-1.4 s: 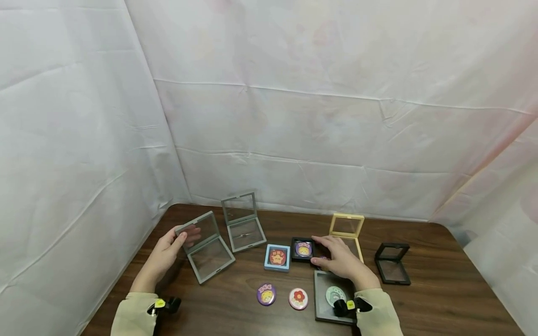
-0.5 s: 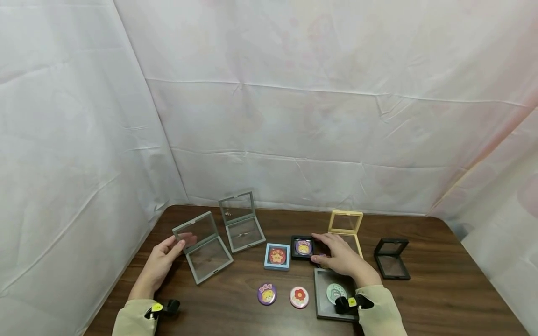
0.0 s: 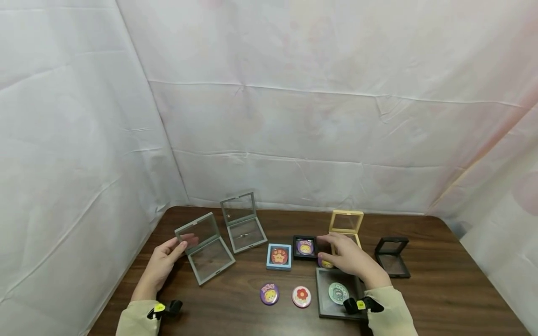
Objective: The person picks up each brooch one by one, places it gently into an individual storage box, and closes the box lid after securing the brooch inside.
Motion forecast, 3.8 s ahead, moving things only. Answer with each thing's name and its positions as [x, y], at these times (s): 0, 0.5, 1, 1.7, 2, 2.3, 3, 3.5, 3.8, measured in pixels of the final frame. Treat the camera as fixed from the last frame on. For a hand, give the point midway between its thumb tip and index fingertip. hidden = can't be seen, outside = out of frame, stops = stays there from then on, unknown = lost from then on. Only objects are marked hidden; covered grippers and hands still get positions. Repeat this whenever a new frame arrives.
gray hinged display box: [205, 249] [205, 250] [205, 249] [205, 249] [205, 249] [205, 249] [204, 249] [211, 248] [218, 247]
round purple cartoon brooch: [326, 262] [326, 262] [325, 261] [325, 261] [326, 261] [326, 259] [327, 257] [329, 254] [328, 250]
right hand: [318, 248] [324, 256] [325, 259] [325, 262] [325, 262] [325, 261] [325, 256] [324, 253] [324, 249]

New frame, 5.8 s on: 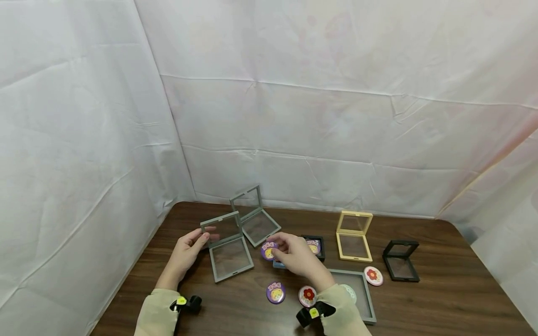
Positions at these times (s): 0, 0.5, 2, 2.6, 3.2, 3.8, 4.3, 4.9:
round purple cartoon brooch: [270, 251] [253, 252] [237, 255] [234, 257] [233, 257] [232, 257] [232, 257] [234, 261]
right hand: [268, 248] [251, 249] [236, 258] [233, 259] [232, 259] [231, 260] [232, 259] [247, 241]

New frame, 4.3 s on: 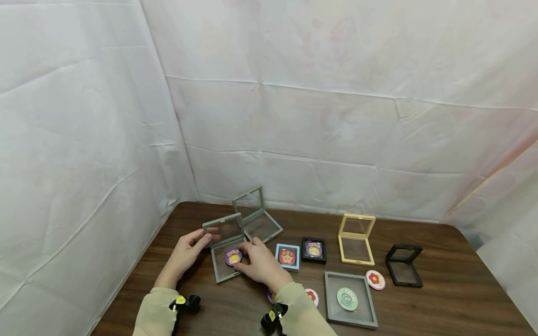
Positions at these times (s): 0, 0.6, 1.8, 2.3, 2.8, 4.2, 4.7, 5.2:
gray hinged display box: [229, 248] [231, 252] [234, 263] stops
left hand: [211, 235] [211, 243] [215, 257] [218, 265] [218, 269] [213, 266] [214, 266] unknown
right hand: [234, 259] [248, 242] [246, 252] [249, 265] [249, 273] [244, 259] unknown

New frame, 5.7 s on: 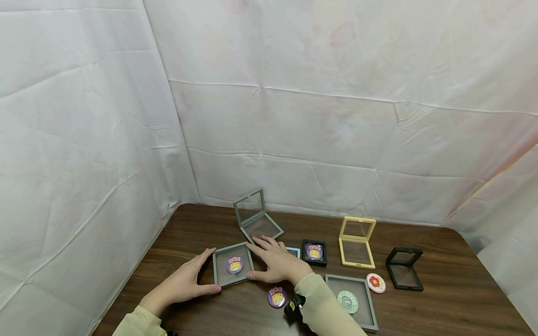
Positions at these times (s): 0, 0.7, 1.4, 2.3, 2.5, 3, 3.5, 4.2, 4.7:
gray hinged display box: [234, 265] [233, 265] [234, 265] [232, 263] [230, 262] [228, 258] [223, 257] stops
round purple cartoon brooch: [235, 265] [235, 265] [235, 265] [233, 264] [231, 263] [228, 259] [224, 257] stops

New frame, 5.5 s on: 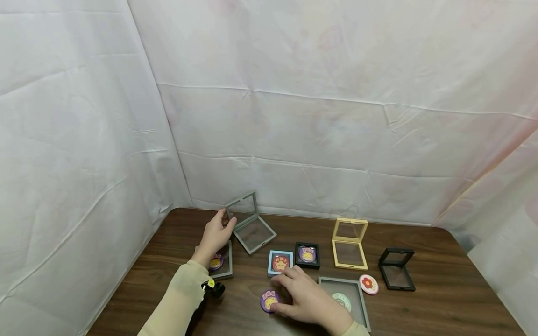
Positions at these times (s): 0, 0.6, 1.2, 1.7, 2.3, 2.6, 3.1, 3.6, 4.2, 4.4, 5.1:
gray hinged display box: [250, 221] [249, 223] [247, 227] [246, 231] [245, 235] stops
round purple cartoon brooch: [270, 301] [269, 300] [270, 301] [270, 302] [270, 303] [270, 306] [271, 301] [274, 279] [266, 249] [264, 247] [255, 246]
right hand: [270, 298] [269, 300] [268, 304] [269, 306] [270, 307] [269, 308] [270, 307] [274, 284] [265, 252] [262, 250] [254, 247]

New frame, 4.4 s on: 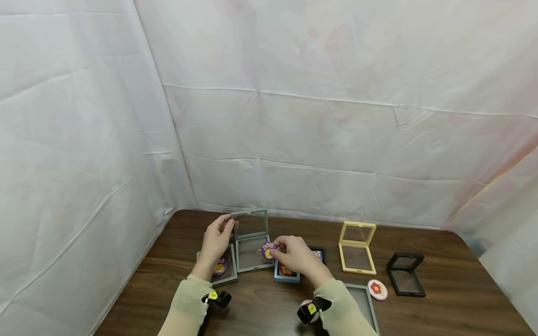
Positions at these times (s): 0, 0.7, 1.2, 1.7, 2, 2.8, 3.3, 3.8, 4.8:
round purple cartoon brooch: [270, 251] [261, 250] [260, 250] stops
right hand: [269, 254] [260, 251] [258, 253] [258, 256] [257, 255] [256, 254] [259, 248] [269, 224] [268, 223]

